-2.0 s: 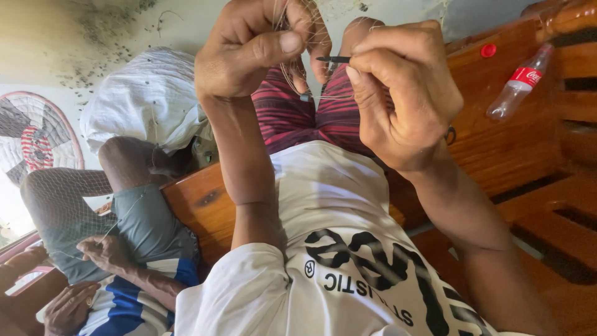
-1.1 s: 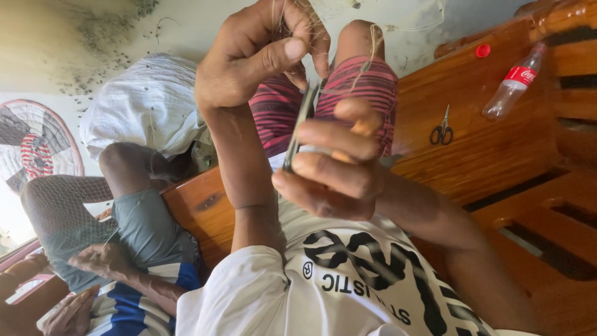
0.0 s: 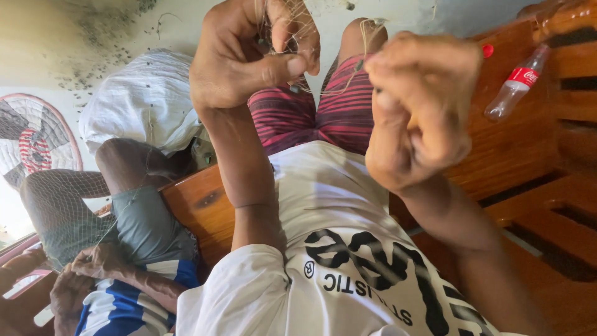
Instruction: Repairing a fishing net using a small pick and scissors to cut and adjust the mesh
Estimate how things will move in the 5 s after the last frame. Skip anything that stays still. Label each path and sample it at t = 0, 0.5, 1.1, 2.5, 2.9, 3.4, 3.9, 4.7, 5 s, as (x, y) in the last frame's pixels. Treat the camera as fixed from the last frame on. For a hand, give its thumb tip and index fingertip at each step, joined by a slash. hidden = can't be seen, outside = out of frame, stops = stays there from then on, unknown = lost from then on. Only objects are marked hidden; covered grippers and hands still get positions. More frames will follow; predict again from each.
dark netting pick: hidden hidden (413, 145) hidden hidden (358, 87) (364, 96) (353, 121) (362, 110)
fishing net with small weights: (292, 30) (289, 33) (277, 34) (294, 41) (293, 44) (282, 38) (274, 42) (285, 52) (290, 49)
left hand: (307, 60)/(274, 51) (297, 82)/(274, 50) (305, 66)/(268, 48) (324, 72)/(294, 57) (317, 85)/(291, 65) (309, 77)/(284, 60) (300, 64)/(271, 60) (311, 79)/(271, 72) (307, 85)/(276, 72)
right hand: (392, 89)/(377, 69) (261, 182)/(250, 182) (419, 175)/(440, 188) (316, 74)/(298, 66) (316, 200)/(318, 213) (324, 81)/(330, 64) (329, 87)/(328, 86) (317, 124)/(315, 119) (327, 108)/(324, 100)

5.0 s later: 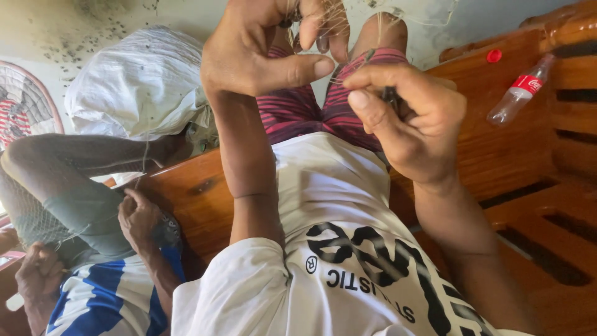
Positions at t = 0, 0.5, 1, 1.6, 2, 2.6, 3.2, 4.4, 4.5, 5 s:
dark netting pick: (390, 96) (428, 95) (420, 81) (408, 61) (412, 58) (419, 52) (370, 70) (346, 60) hidden hidden
fishing net with small weights: (322, 23) (317, 19) (315, 20) (323, 27) (315, 22) (315, 23) (318, 21) (302, 17) stops
left hand: (335, 65)/(303, 47) (335, 43)/(288, 42) (332, 45)/(300, 45) (345, 54)/(316, 58) (335, 48)/(309, 45) (339, 54)/(315, 53) (343, 48)/(317, 48) (337, 34)/(294, 45) (338, 33)/(294, 42) (333, 33)/(288, 42)
right hand: (354, 92)/(349, 83) (390, 99)/(384, 83) (369, 55)/(376, 40) (371, 42)/(378, 35) (420, 100)/(406, 36) (386, 24)/(382, 25) (375, 69)/(377, 52) (384, 58)/(357, 57) (394, 65)/(380, 60) (314, 179)/(288, 174)

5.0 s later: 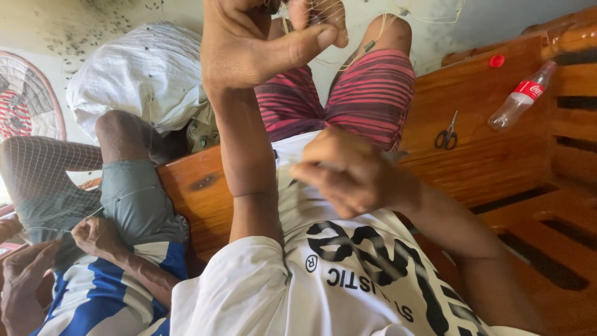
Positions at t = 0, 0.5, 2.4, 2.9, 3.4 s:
fishing net with small weights: (315, 14) (307, 17) (315, 26) (315, 28) (314, 33)
left hand: (344, 29)/(299, 36) (334, 35)/(296, 40) (336, 40)/(295, 41) (333, 46)/(312, 42) unknown
right hand: (318, 174)/(292, 169) (330, 161)/(320, 150) (359, 22)/(351, 37) (355, 29)/(354, 46) (352, 27)/(352, 50)

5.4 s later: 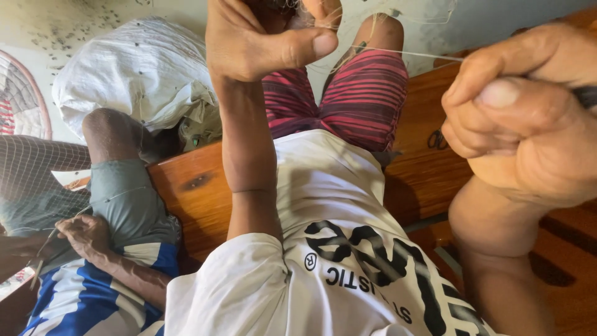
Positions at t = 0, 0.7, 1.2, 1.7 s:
dark netting pick: (582, 96) (473, 98) (420, 94) (527, 119)
fishing net with small weights: (312, 15) (290, 24) (285, 17) (280, 9)
left hand: (337, 38)/(321, 30) outside unknown
right hand: (490, 90)/(452, 91) (403, 78)/(387, 78) (363, 74)/(350, 74) (459, 85)/(443, 67)

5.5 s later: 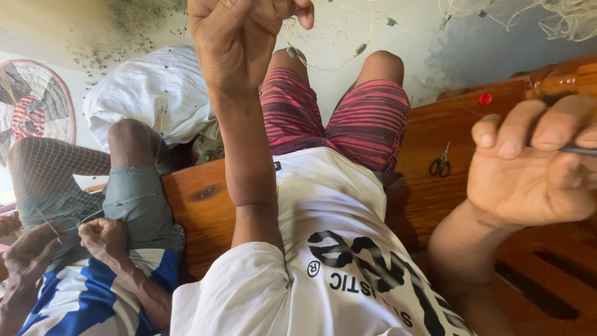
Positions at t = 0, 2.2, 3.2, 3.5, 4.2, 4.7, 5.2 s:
dark netting pick: (571, 149) hidden hidden (528, 66) outside outside outside
fishing net with small weights: (297, 39) outside outside outside outside outside outside
left hand: outside/(250, 25) outside outside outside outside outside outside

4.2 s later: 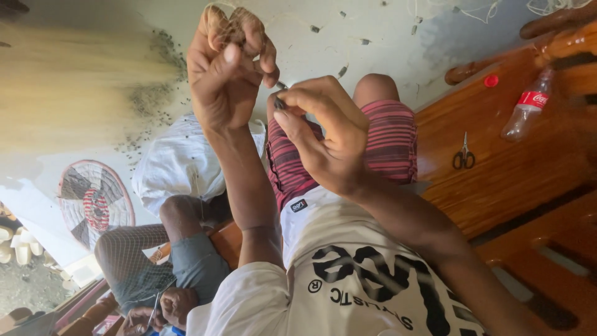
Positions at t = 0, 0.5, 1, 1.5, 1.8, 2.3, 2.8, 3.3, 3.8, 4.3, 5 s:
dark netting pick: (280, 104) (255, 74) (238, 90) (234, 82) (233, 87) (227, 96) (241, 98) (236, 113) (229, 117) stops
fishing net with small weights: (238, 33) (243, 37) (230, 38) (262, 74) (259, 81) (244, 83) (253, 89) (243, 102) (239, 104) stops
small black-handled scissors: (464, 154) (464, 154) (464, 154) (473, 155) (472, 149) (473, 148) (424, 115) (321, 85) (319, 88) (312, 91) (315, 94)
left hand: (238, 49)/(221, 49) (249, 77)/(220, 56) (225, 55)/(209, 56) (218, 47)/(231, 44) (213, 53)/(230, 47) (209, 61)/(217, 71) (227, 68)/(238, 75) (218, 83)/(231, 92) (208, 91)/(224, 91) (216, 90)/(232, 85) (216, 94)/(233, 91)
right hand: (279, 111)/(282, 99) (262, 87)/(265, 82) (297, 103)/(300, 96) (474, 159)/(483, 160) (466, 150)/(471, 154) (468, 147)/(474, 153) (425, 138)/(430, 110) (350, 76)/(322, 77) (360, 72)/(318, 84) (349, 77)/(313, 87) (352, 78)/(318, 89)

